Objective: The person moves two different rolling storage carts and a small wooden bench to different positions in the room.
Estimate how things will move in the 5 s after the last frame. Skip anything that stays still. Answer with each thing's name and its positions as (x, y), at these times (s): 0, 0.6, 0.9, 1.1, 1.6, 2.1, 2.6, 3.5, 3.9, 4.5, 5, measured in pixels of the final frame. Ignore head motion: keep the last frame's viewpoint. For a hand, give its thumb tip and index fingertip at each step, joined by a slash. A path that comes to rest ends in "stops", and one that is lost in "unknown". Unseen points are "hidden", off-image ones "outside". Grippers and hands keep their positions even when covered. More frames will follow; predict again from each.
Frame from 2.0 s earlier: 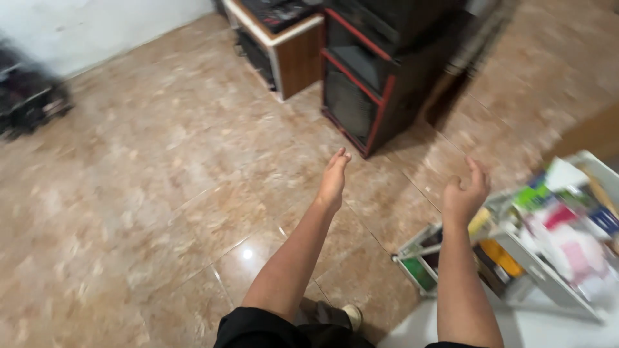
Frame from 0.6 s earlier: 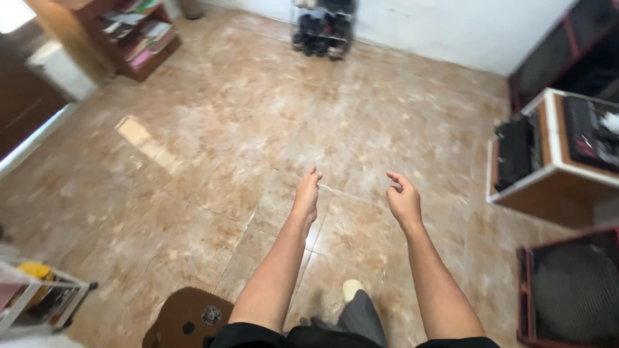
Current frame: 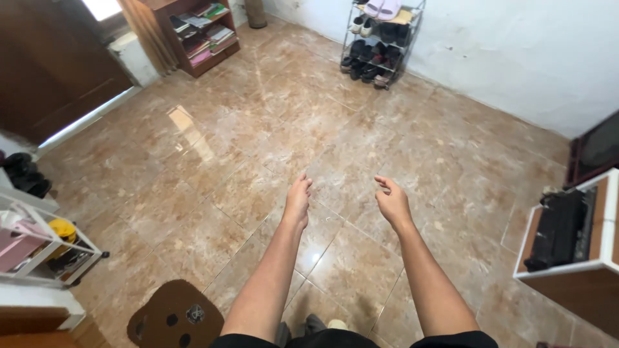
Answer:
left hand: (310, 182)/(305, 174) (295, 165)/(288, 161) (279, 142)/(276, 138) (267, 122)/(265, 121) (251, 86)/(249, 88) (256, 44)/(253, 51) (248, 26)/(247, 34) (212, 12)/(209, 17) (177, 34)/(172, 41) (97, 89)/(91, 99) (41, 113)/(38, 128)
right hand: (379, 194)/(377, 176) (356, 169)/(352, 154) (330, 145)/(326, 133) (311, 127)/(308, 118) (292, 93)/(289, 86) (294, 50)/(291, 46) (282, 28)/(280, 26) (239, 1)/(235, 3) (197, 14)/(190, 17) (107, 62)/(101, 69) (54, 92)/(45, 100)

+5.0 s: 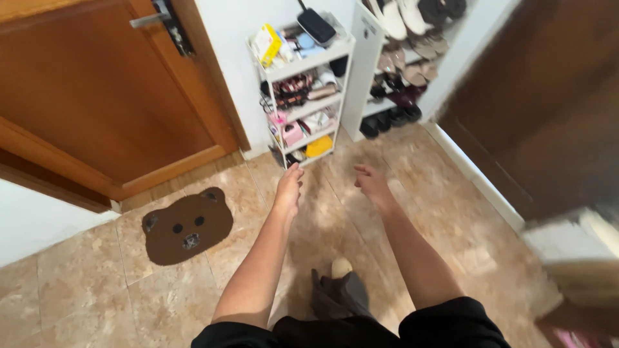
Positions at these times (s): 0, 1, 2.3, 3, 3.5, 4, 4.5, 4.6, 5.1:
white tiered rolling cart with toiletries and black pouch: (302, 92) (303, 77) (306, 83) (310, 86) (315, 92) (321, 100) (318, 103) (317, 106) (313, 118)
left hand: (302, 172)/(300, 164) (278, 75)/(259, 81) (290, 87)/(286, 89) (298, 90)/(285, 87) (296, 99)/(281, 95) (297, 107)/(282, 102) (304, 120)/(285, 116) (308, 122)/(290, 117) (320, 143)/(303, 144)
right hand: (359, 179)/(355, 167) (351, 54)/(357, 50) (351, 27)/(347, 34) (355, 32)/(352, 41) (362, 43)/(359, 51) (370, 54)/(367, 62) (362, 54)/(360, 63) (361, 55)/(359, 64) (350, 63)/(350, 72)

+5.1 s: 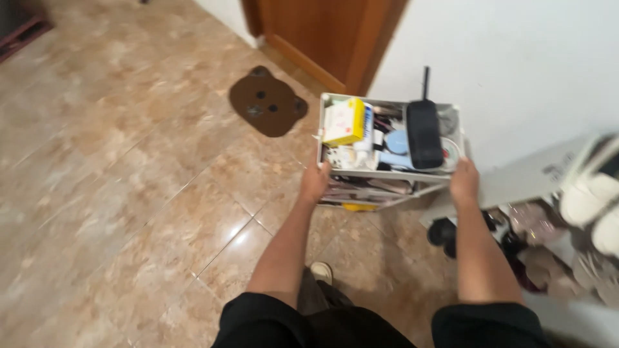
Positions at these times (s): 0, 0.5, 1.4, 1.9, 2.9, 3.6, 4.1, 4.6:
white tiered rolling cart with toiletries and black pouch: (387, 151) (369, 160) (307, 196) (263, 220) (190, 279) (132, 327) outside outside
left hand: (327, 160)/(320, 143) (316, 182)/(300, 163) (252, 235)/(233, 217) (209, 270)/(192, 254) (124, 345)/(120, 335) outside (180, 322)/outside (167, 344)/outside
right hand: (465, 157)/(458, 164) (449, 156)/(439, 161) (382, 174)/(375, 179) (336, 190)/(333, 193) (257, 236)/(258, 234) (200, 280)/(207, 282) (174, 309)/(178, 305) (124, 271)/(117, 260)

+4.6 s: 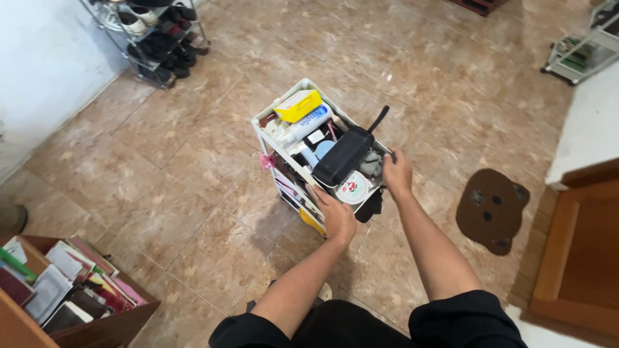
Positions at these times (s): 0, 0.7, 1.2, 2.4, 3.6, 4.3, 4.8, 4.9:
white tiered rolling cart with toiletries and black pouch: (321, 157) (315, 134) (308, 100) (345, 49) (420, 10) outside outside outside
left hand: (343, 202)/(312, 187) (306, 173)/(285, 149) (278, 128)/(273, 101) (305, 46)/(309, 39) outside outside outside outside
right hand: (387, 154)/(392, 146) (371, 148)/(373, 150) (345, 130)/(347, 133) (355, 75)/(352, 86) (411, 32)/(408, 45) (481, 20)/(475, 30) (534, 15)/(523, 27) (546, 12)/(536, 23)

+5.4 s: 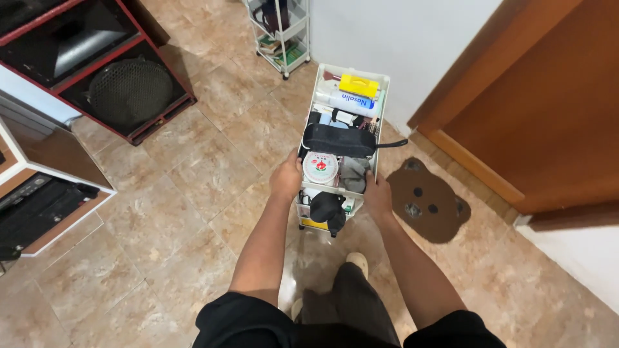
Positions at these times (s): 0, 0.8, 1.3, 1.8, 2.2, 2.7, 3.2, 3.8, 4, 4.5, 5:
white tiered rolling cart with toiletries and black pouch: (340, 147) (340, 93) (346, 61) (345, 35) (340, 18) (336, 5) outside outside outside (334, 7) (334, 7)
left hand: (299, 159)/(297, 148) (318, 87)/(314, 80) (326, 46)/(321, 38) (330, 15)/(323, 10) outside outside outside outside outside (298, 9)/(288, 19) (203, 100)/(194, 111)
right hand: (369, 170)/(368, 173) (382, 90)/(379, 95) (382, 49)/(383, 62) (383, 11)/(380, 24) outside outside outside outside outside outside (239, 51)/(233, 38)

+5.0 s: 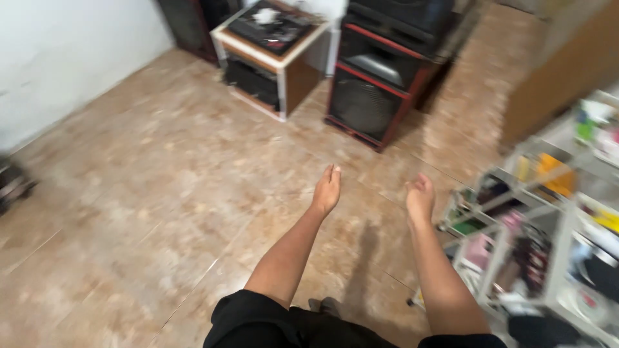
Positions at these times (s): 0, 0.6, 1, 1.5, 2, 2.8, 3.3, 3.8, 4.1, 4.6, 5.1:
left hand: (337, 168)/(331, 163) (201, 188)/(197, 188) (169, 233)/(166, 235) (103, 328)/(104, 330) outside outside outside outside outside outside outside
right hand: (410, 183)/(421, 174) (263, 172)/(262, 163) (224, 186)/(219, 180) (158, 244)/(153, 240) outside outside outside outside outside outside outside

